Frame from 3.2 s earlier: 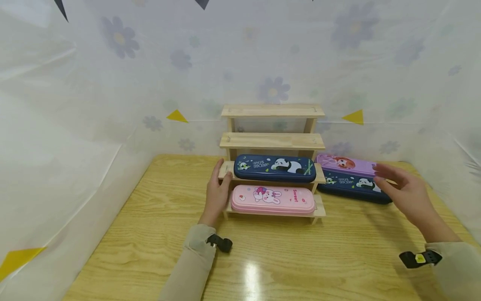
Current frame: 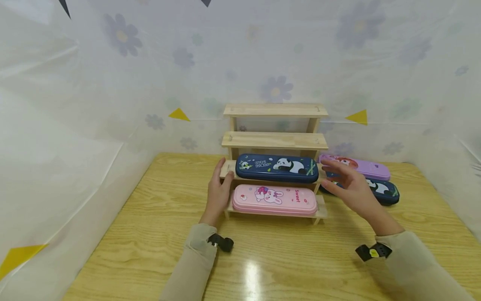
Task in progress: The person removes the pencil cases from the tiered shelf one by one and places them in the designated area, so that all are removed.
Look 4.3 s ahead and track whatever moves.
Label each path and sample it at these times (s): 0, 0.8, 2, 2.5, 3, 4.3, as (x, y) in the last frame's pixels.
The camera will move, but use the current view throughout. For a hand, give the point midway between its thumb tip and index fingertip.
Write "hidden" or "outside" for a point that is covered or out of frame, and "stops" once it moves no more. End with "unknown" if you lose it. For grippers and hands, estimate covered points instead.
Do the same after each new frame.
navy panda pencil case: (277, 167) (277, 167) (277, 168) (277, 168) (280, 170) (298, 176)
right hand: (324, 171) (316, 170) (304, 168) (302, 168) (306, 171) (325, 178)

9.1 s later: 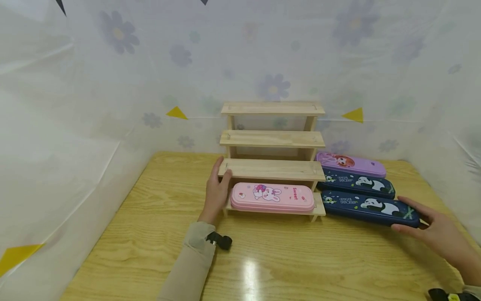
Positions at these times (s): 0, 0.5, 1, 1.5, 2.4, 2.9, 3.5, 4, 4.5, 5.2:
pink bunny pencil case: (272, 196) (272, 196) (272, 196) (272, 196) (272, 196) (272, 196) (272, 196) (273, 196) (273, 197) (280, 203)
right hand: (398, 208) (387, 212) (391, 206) (380, 197) (339, 193) (320, 193) (303, 195) (293, 199) (290, 201) (298, 205)

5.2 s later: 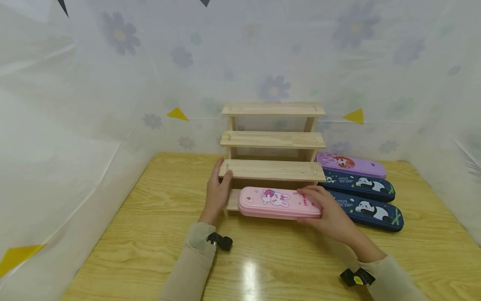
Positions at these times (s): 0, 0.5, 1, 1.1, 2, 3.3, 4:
pink bunny pencil case: (280, 203) (290, 206) (307, 210) (312, 211) (355, 220) (381, 235) (363, 235)
right hand: (298, 205) (308, 207) (325, 212) (331, 214) (374, 222) (402, 241) (385, 243)

